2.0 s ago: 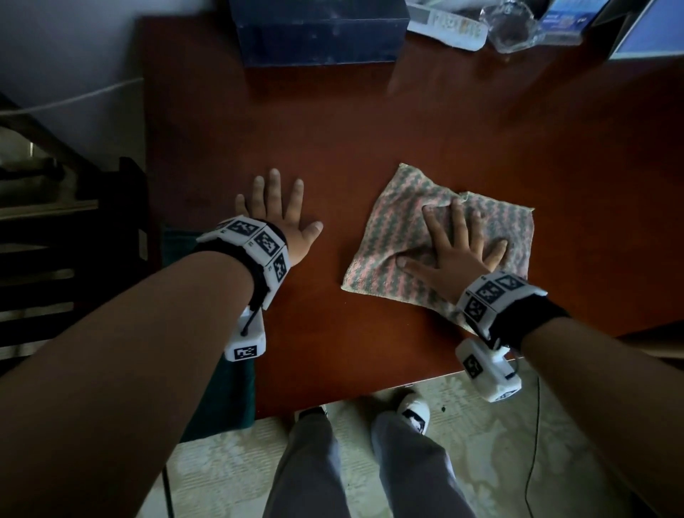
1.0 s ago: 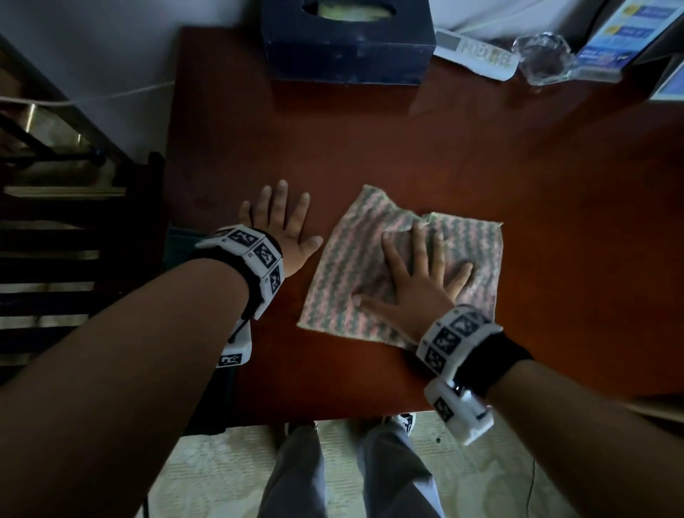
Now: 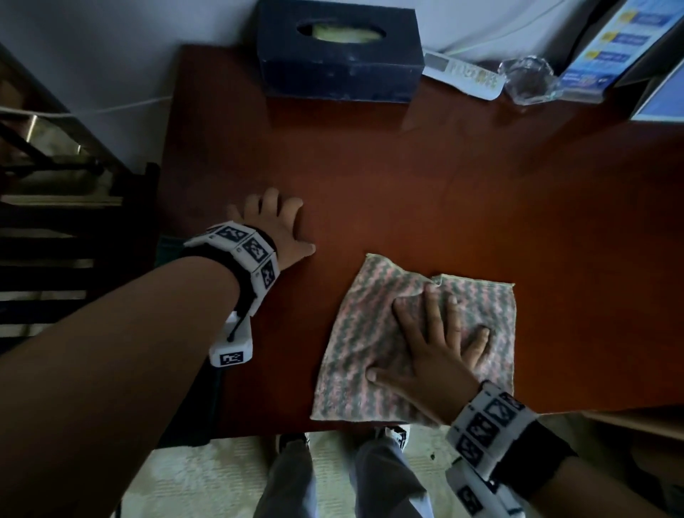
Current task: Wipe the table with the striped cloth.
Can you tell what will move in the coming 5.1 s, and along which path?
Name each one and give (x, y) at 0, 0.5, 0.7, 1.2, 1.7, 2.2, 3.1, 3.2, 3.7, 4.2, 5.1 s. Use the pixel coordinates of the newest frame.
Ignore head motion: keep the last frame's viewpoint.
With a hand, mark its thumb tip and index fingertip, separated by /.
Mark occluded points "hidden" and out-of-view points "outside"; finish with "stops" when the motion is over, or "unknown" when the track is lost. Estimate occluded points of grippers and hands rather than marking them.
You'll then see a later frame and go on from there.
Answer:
pink and gray striped cloth: (419, 346) (412, 243) (411, 201) (467, 136) (399, 187) (463, 136) (461, 323) (476, 334) (485, 283) (495, 189) (479, 213)
left hand: (313, 240)/(298, 201) (341, 216)/(325, 180) (342, 215)/(325, 180) (343, 217)/(323, 180) (344, 217)/(321, 189) (342, 218)/(322, 181) (347, 215)/(324, 178) (351, 214)/(329, 179) (407, 215)/(387, 177) stops
right hand: (367, 369)/(393, 293) (362, 246)/(378, 204) (362, 205)/(376, 167) (425, 137)/(448, 114) (355, 200)/(365, 164) (420, 146)/(446, 113) (414, 357)/(427, 282) (432, 373)/(442, 294) (438, 305)/(457, 240) (451, 202)/(477, 158) (435, 230)/(454, 179)

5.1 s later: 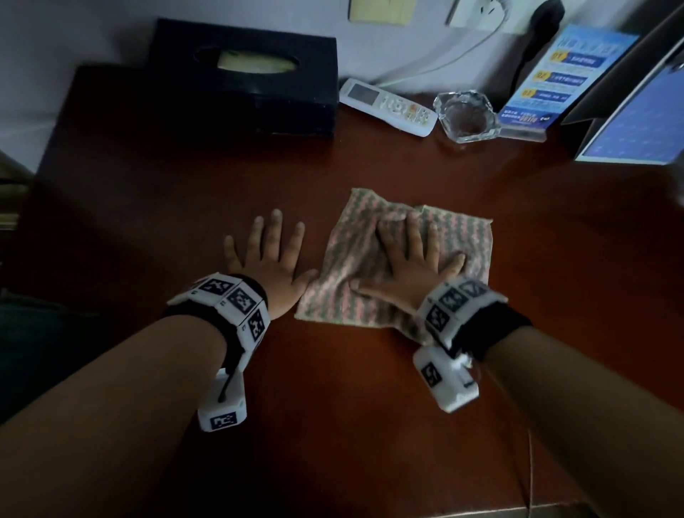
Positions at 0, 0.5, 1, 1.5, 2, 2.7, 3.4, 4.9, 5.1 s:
pink and gray striped cloth: (399, 265) (448, 190) (419, 293) (396, 454) (385, 455) (485, 383) (511, 303) (492, 279) (463, 330)
left hand: (315, 267)/(299, 223) (317, 268)/(299, 222) (317, 267)/(300, 222) (322, 265)/(303, 219) (361, 273)/(345, 225) (390, 272)/(363, 226) (392, 276)/(364, 227) (390, 274)/(364, 227) (382, 273)/(363, 227)
right hand: (347, 285)/(376, 224) (399, 199)/(427, 161) (362, 314)/(400, 246) (336, 517)/(361, 399) outside/(331, 451) (426, 387)/(447, 326) (457, 301)/(481, 255) (434, 277)/(459, 233) (399, 343)/(420, 279)

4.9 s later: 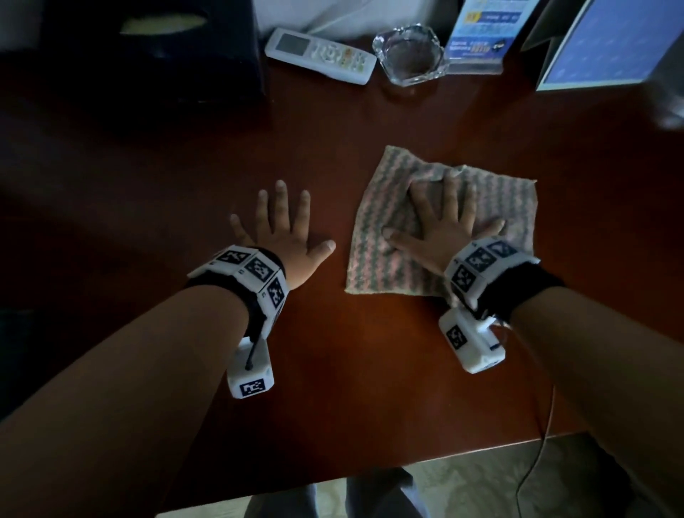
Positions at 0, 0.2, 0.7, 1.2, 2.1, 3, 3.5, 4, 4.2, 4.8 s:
pink and gray striped cloth: (441, 230) (410, 285) (495, 376) (447, 276) (408, 242) (473, 188) (496, 230) (543, 191) (522, 219) (481, 304)
left hand: (334, 237)/(304, 191) (327, 238)/(304, 191) (334, 239)/(304, 192) (335, 237)/(304, 192) (325, 241)/(304, 192) (335, 241)/(303, 192) (335, 242)/(304, 192) (336, 241)/(305, 192) (334, 241)/(304, 192) (382, 266)/(366, 218)
right hand: (380, 235)/(407, 185) (345, 306)/(364, 238) (433, 395)/(442, 331) (383, 282)/(404, 224) (352, 259)/(361, 202) (414, 194)/(438, 145) (446, 238)/(460, 179) (481, 187)/(515, 149) (460, 220)/(487, 175) (418, 308)/(440, 250)

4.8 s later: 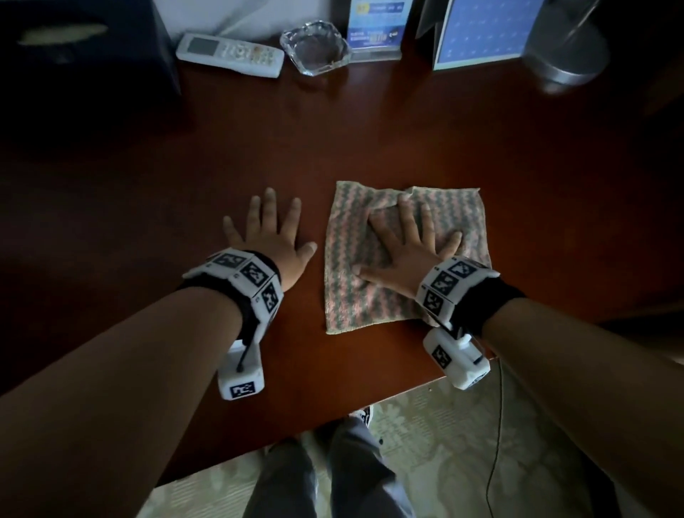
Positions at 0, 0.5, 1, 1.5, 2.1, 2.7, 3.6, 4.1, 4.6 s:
pink and gray striped cloth: (407, 256) (411, 251) (414, 207) (411, 182) (446, 284) (392, 337) (488, 244) (444, 170) (482, 113)
left hand: (312, 236)/(292, 195) (314, 238)/(294, 199) (314, 238)/(294, 199) (314, 238)/(294, 201) (314, 239)/(293, 201) (315, 236)/(296, 199) (374, 180)/(347, 143) (380, 187)/(345, 147) (384, 187)/(347, 146)
right hand: (351, 269)/(366, 216) (355, 265)/(373, 213) (361, 220)/(378, 171) (358, 199)/(372, 148) (394, 301)/(400, 245) (331, 371)/(340, 314) (437, 262)/(441, 209) (395, 179)/(403, 138) (431, 114)/(453, 81)

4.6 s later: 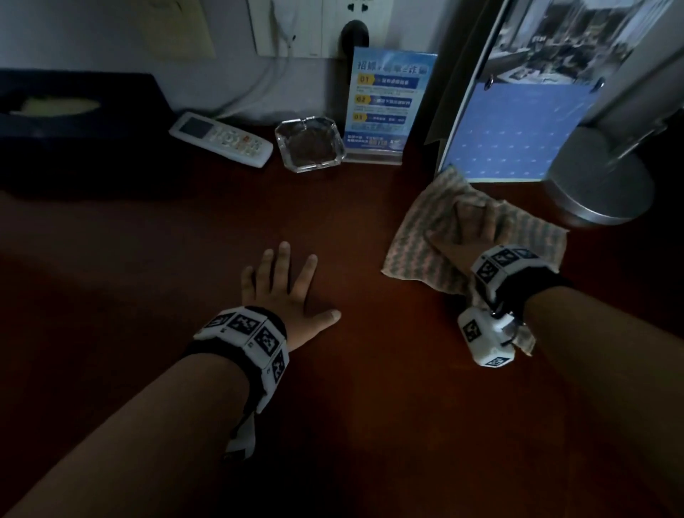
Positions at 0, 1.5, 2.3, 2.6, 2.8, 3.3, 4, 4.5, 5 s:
pink and gray striped cloth: (477, 244) (512, 243) (523, 228) (547, 259) (533, 289) (485, 382) (559, 421) (572, 439) (542, 479)
left hand: (338, 311)/(312, 254) (340, 312)/(314, 254) (339, 312)/(312, 253) (340, 313)/(314, 254) (340, 310)/(313, 254) (343, 305)/(313, 250) (431, 327)/(423, 279) stops
right hand: (416, 235)/(453, 199) (441, 236)/(483, 206) (468, 234)/(496, 205) (474, 257)/(501, 223) (462, 299)/(489, 244) (412, 415)/(419, 335) (494, 450)/(501, 375) (482, 424)/(516, 368) outside/(476, 436)

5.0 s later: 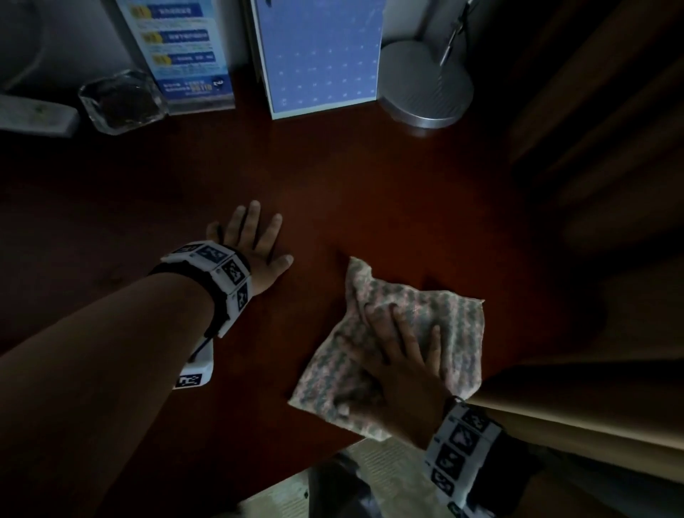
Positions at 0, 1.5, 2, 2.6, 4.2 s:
pink and gray striped cloth: (393, 350) (385, 179) (422, 170) (470, 168) (515, 237)
left hand: (290, 254)/(274, 214) (301, 212)/(291, 178) stops
right hand: (336, 408)/(337, 334) (333, 191)/(346, 153) (380, 179)/(388, 145) (421, 174)/(447, 144) (466, 251)/(491, 210)

